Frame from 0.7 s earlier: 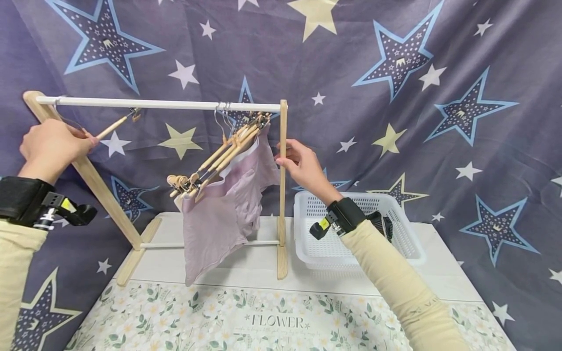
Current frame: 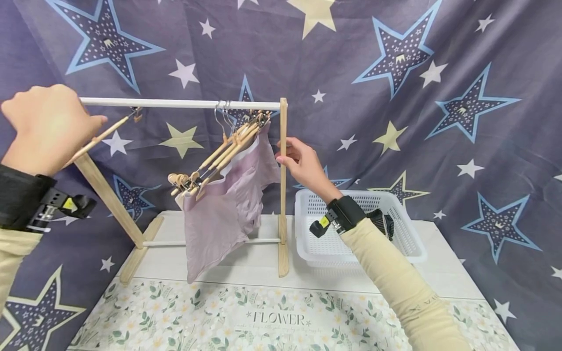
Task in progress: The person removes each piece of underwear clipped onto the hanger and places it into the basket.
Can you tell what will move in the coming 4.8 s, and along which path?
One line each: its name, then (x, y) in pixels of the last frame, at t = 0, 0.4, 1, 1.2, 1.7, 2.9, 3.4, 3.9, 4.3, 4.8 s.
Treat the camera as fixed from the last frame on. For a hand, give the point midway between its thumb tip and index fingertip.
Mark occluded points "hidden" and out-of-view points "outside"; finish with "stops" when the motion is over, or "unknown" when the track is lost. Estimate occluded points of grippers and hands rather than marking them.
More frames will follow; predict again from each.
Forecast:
wooden clip hanger with metal hook: (219, 152) (219, 152) (219, 152) (225, 146) (230, 145) (228, 147) (227, 145) (230, 141) (230, 134) (228, 125)
lilac underwear: (224, 214) (224, 214) (224, 214) (225, 212) (230, 211) (234, 202) (226, 202) (228, 199) (223, 196) (218, 193)
left hand: (80, 125) (151, 95) (224, 126) (229, 146) (232, 152) (235, 148) (232, 144) (230, 143) (230, 135) (224, 125)

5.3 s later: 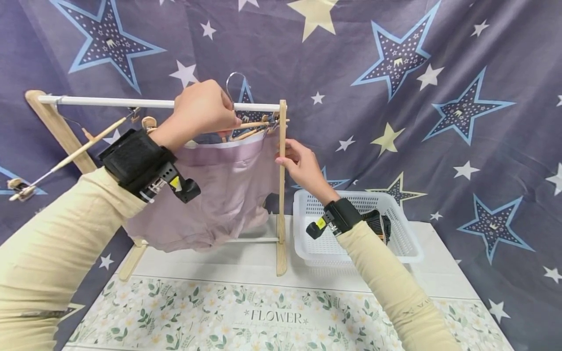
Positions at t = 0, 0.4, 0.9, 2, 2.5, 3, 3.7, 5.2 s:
wooden clip hanger with metal hook: (227, 127) (220, 140) (206, 137) (231, 164) (243, 177) (253, 192) (268, 209) (282, 215)
lilac underwear: (217, 192) (212, 201) (198, 203) (228, 215) (241, 224) (254, 235) (265, 246) (281, 250)
left hand: (225, 127) (216, 140) (205, 137) (226, 161) (239, 175) (247, 191) (261, 207) (272, 213)
right hand: (266, 153) (266, 153) (266, 153) (267, 153) (280, 151) (303, 145) (314, 192) (316, 209)

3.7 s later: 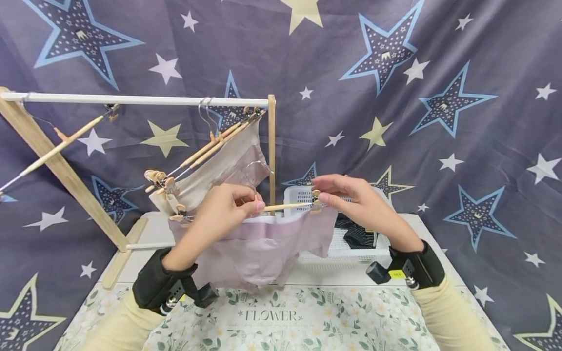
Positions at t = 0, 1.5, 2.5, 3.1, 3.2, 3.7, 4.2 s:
wooden clip hanger with metal hook: (258, 209) (273, 214) (277, 216) (279, 216) (279, 216) (280, 217) (282, 221)
lilac underwear: (256, 248) (273, 250) (277, 252) (260, 276) stops
left hand: (251, 207) (263, 212) (270, 214) (274, 215) (274, 215) (273, 216) (273, 221)
right hand: (305, 190) (307, 207) (313, 207) stops

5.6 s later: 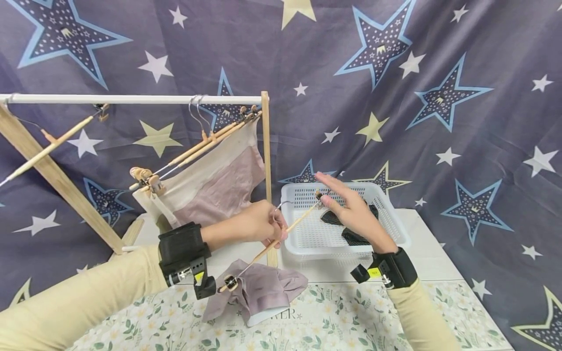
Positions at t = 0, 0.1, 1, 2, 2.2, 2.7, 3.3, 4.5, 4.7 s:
wooden clip hanger with metal hook: (281, 235) (281, 235) (282, 220) (282, 224) stops
lilac underwear: (260, 290) (261, 291) (257, 299) (252, 299) (251, 300) (251, 301) (252, 302) (254, 307) (255, 306)
left hand: (273, 235) (273, 232) (278, 212) (279, 220) (279, 220) (279, 221) (279, 221) (281, 219) (282, 217)
right hand: (308, 186) (310, 182) (249, 274) (249, 279) (251, 280) (251, 281) (252, 279) (250, 276) (249, 275)

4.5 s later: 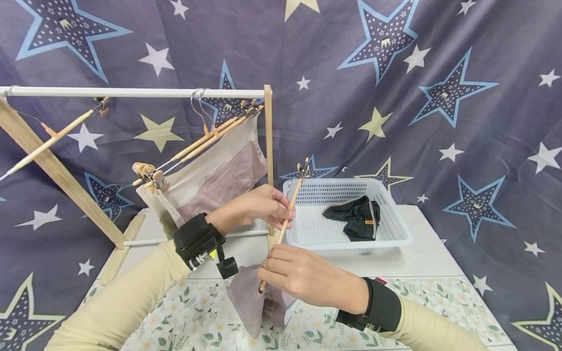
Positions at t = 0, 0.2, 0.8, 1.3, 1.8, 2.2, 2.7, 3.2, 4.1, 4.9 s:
wooden clip hanger with metal hook: (285, 223) (286, 221) (285, 218) (282, 214) (271, 211) (259, 209) (251, 210) (244, 217) (246, 218) (243, 223)
left hand: (284, 215) (284, 213) (283, 210) (281, 206) (271, 203) (259, 203) (250, 206) (243, 212) (244, 215) (243, 216)
right hand: (252, 272) (252, 270) (251, 269) (243, 268) (254, 257) (252, 268) (248, 285) (249, 300) (252, 308) (253, 295)

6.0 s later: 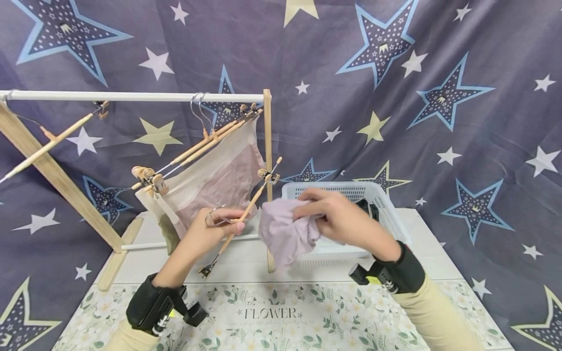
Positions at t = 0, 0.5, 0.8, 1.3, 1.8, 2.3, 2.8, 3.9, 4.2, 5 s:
wooden clip hanger with metal hook: (238, 225) (238, 226) (239, 226) (239, 226) (238, 226) (239, 227) (238, 228) (222, 214) (215, 204) (155, 160)
lilac underwear: (287, 231) (319, 186) (323, 183) (328, 190) (331, 206) (333, 216) (330, 218) (330, 227) stops
left hand: (235, 220) (236, 221) (236, 221) (236, 222) (235, 222) (235, 223) (234, 223) (220, 212) (215, 200) (158, 156)
right hand: (295, 216) (328, 172) (326, 166) (325, 173) (322, 187) (326, 201) (332, 216) (313, 198) (293, 177) (256, 166)

